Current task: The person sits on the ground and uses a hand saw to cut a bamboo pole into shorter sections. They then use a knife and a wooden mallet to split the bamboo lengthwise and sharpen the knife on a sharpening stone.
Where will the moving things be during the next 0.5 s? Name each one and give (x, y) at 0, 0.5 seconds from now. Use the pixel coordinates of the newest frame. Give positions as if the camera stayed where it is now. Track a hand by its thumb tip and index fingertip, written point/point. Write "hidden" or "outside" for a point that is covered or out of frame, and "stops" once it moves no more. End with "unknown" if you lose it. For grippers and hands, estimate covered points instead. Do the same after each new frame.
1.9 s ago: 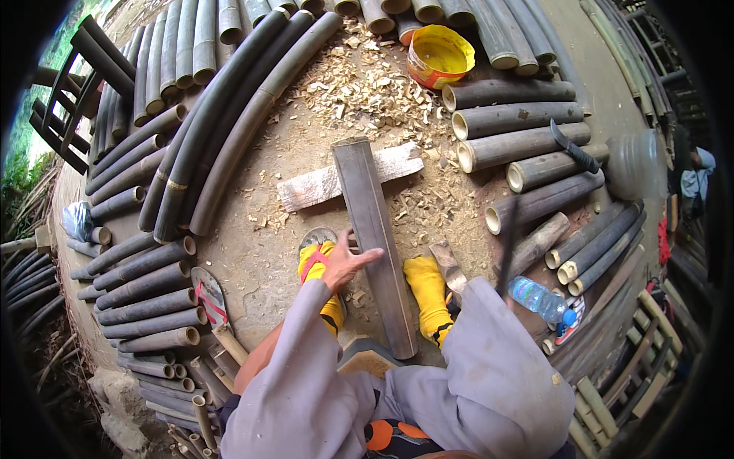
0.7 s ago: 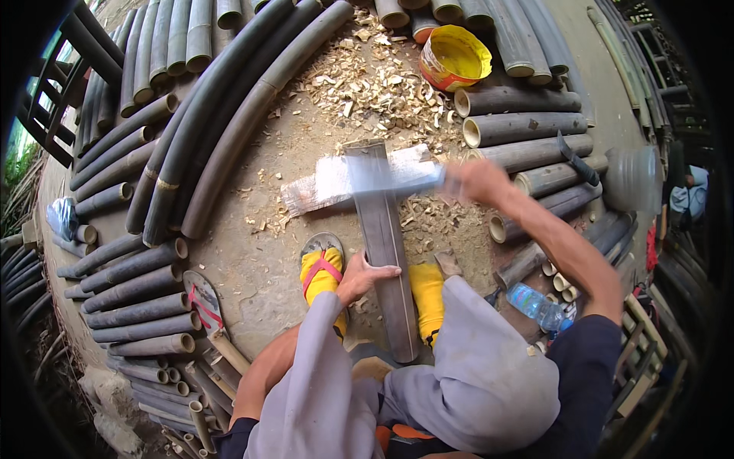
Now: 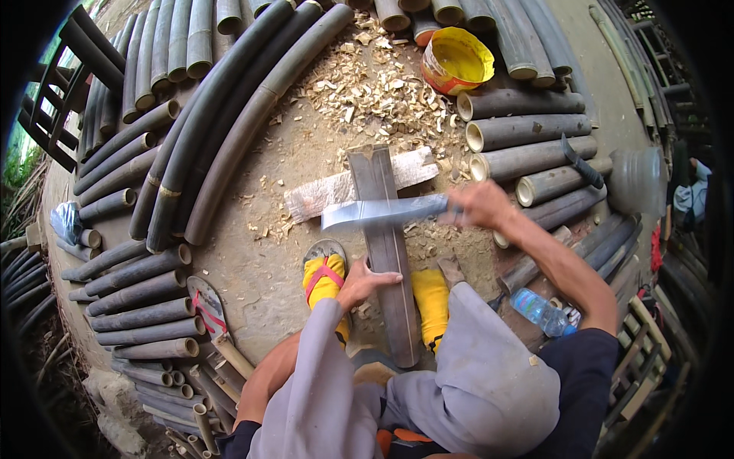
machete: (396, 210) (467, 146)
right hand: (442, 209)/(461, 195) (473, 205)/(490, 204)

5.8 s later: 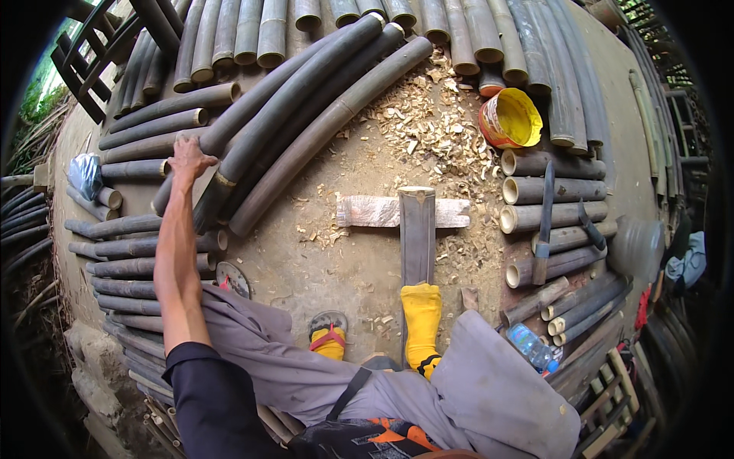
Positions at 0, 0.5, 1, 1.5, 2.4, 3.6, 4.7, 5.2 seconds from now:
machete: (546, 220) (546, 220) (546, 220) (546, 220) (546, 220) (546, 220) (542, 216) (471, 181)
long grey bamboo pole with pale node: (247, 106) (250, 98) (370, 160) (424, 178) (396, 244) (559, 192) (354, 305) (429, 316)
left hand: (212, 159)/(199, 138) (215, 157)/(213, 145) (367, 221)/(355, 180) (410, 253)/(404, 232) (305, 301)/(367, 292) unknown

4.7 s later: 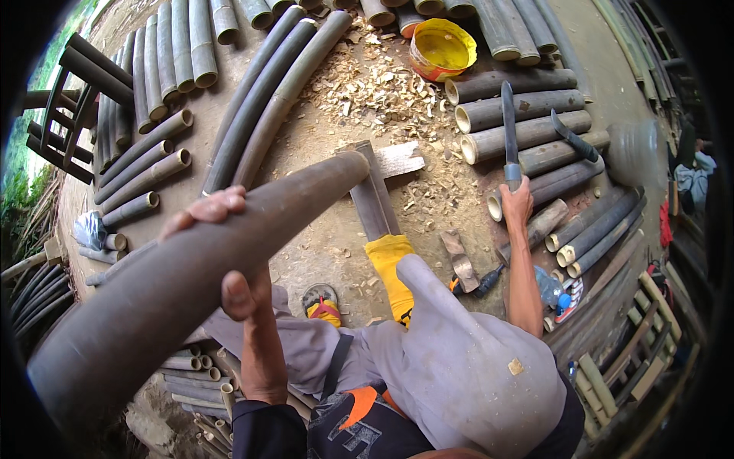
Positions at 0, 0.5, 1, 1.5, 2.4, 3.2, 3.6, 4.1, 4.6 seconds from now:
machete: (510, 138) (405, 120) (380, 118) (375, 117) (405, 133) (428, 186) (454, 159) (453, 207) (386, 131)
long grey bamboo pole with pale node: (212, 247) (274, 246) (298, 201) (309, 188) (293, 243) (306, 224) (224, 220) (204, 136) (197, 220)
left hand: (232, 285)/(175, 206) (298, 326)/(214, 244) (323, 329)/(217, 233) (331, 319)/(227, 232) (350, 325)/(258, 243) (347, 328)/(257, 245) (343, 194)/(298, 150) (322, 220)/(299, 201) (267, 200)/(196, 159)
right hand: (503, 186)/(519, 179) (395, 197)/(402, 182) (372, 198)/(383, 176) (370, 197)/(382, 176) (452, 149)/(450, 137) (458, 176)/(460, 171) (492, 180)/(496, 175) (457, 241)/(458, 244) (389, 210)/(400, 188)

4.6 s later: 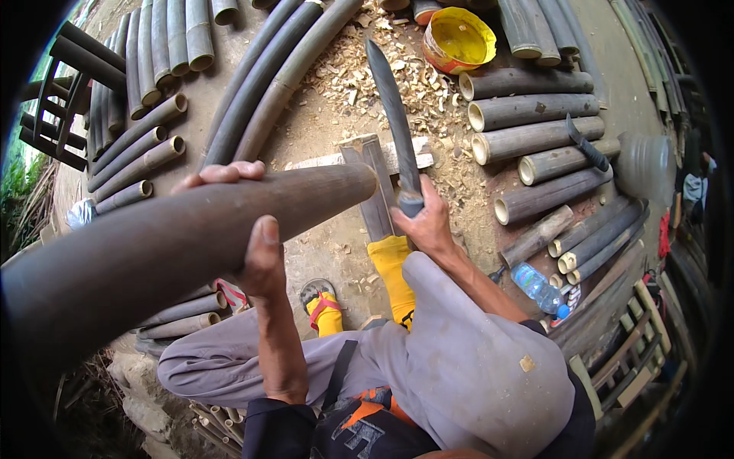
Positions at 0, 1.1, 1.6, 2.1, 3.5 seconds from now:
machete: (398, 129) (530, 153) (528, 164) stops
long grey bamboo pole with pale node: (189, 241) (287, 130) (375, 106) (409, 106) (408, 114)
long blue-black bamboo pole: (244, 101) (244, 101) (244, 101) (234, 120) (173, 118)
long dark grey bamboo pole: (237, 80) (237, 80) (237, 80) (237, 80) (221, 94)
left hand: (268, 219)/(187, 167) (331, 192)/(316, 171) (407, 151)/(371, 122) (240, 170)/(213, 156) (225, 157)/(205, 141)
right hand: (395, 211)/(408, 188) (518, 199)/(536, 179) (429, 235)/(437, 198) (420, 242)/(430, 220) (422, 239)/(442, 219)

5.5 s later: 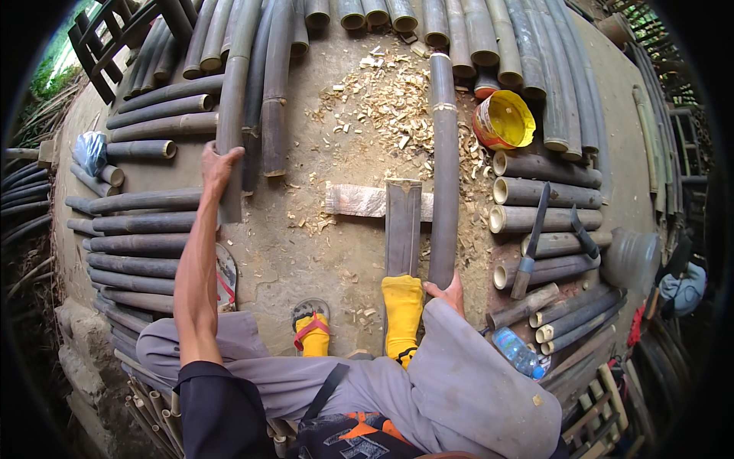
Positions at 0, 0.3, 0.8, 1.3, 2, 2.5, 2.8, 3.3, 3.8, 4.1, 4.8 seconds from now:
machete: (534, 239) (534, 239) (534, 239) (534, 239) (535, 232) (535, 229) (533, 231) (491, 209) (415, 142) (475, 122) (409, 136)
long grey bamboo pole with pale node: (446, 170) (452, 171) (395, 131) (350, 60) stops
long brown bamboo pole: (232, 103) (240, 91) stops
left hand: (236, 154)/(223, 146) (247, 155)/(239, 141) (378, 201)/(388, 197) (309, 117)/(294, 108) (412, 248)/(401, 233) (414, 250)/(398, 234) (413, 251)/(396, 235) (436, 268)/(427, 238) (387, 197)/(373, 175) (431, 130)/(431, 114) (366, 160)/(356, 151)
right hand: (424, 284)/(443, 269) (437, 298)/(456, 282) (392, 206)/(410, 175) (497, 251)/(507, 236) (515, 268)/(533, 260) (516, 269)/(532, 262) (513, 270)/(531, 262) (466, 278)/(487, 263) (505, 301)/(524, 315) (504, 301)/(523, 317) (499, 315)/(530, 307)

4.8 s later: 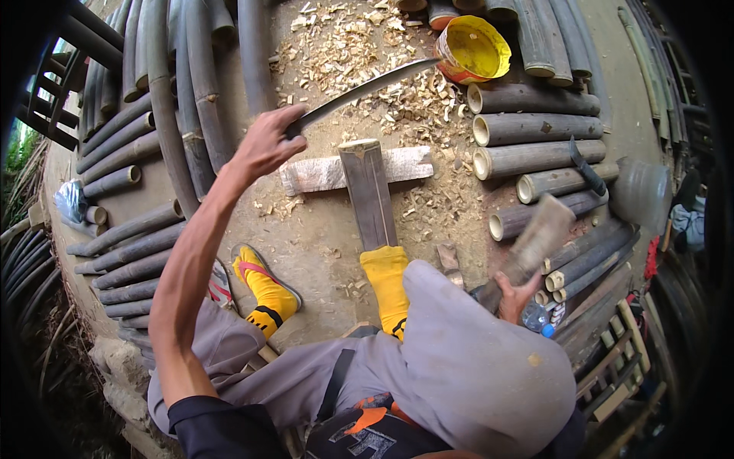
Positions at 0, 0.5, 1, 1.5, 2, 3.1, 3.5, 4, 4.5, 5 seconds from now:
machete: (350, 94) (310, 157) (309, 161) (306, 161) (307, 163) (304, 165) (302, 168) (319, 187) (315, 215) (314, 217)
wooden log mallet: (529, 250) (419, 174) (412, 174) (430, 100) (483, 55) (370, 154) (373, 162) (450, 157) (422, 203) (415, 211)
left hand: (310, 133)/(299, 125) (273, 173)/(257, 174) (272, 175)/(256, 176) (273, 175)/(261, 174) (277, 176)/(258, 178) (283, 177)/(264, 178) (282, 184)/(264, 183) (282, 227)/(274, 214) (260, 228)/(259, 216) (261, 227)/(257, 220)
right hand: (500, 272)/(535, 257) (416, 226)/(450, 167) (414, 230)/(444, 169) (401, 182)/(449, 83) (393, 157)/(427, 57) (404, 188)/(411, 117) (410, 201)/(416, 134) (440, 191)/(463, 151) (424, 250)/(447, 214) (423, 255)/(444, 218)

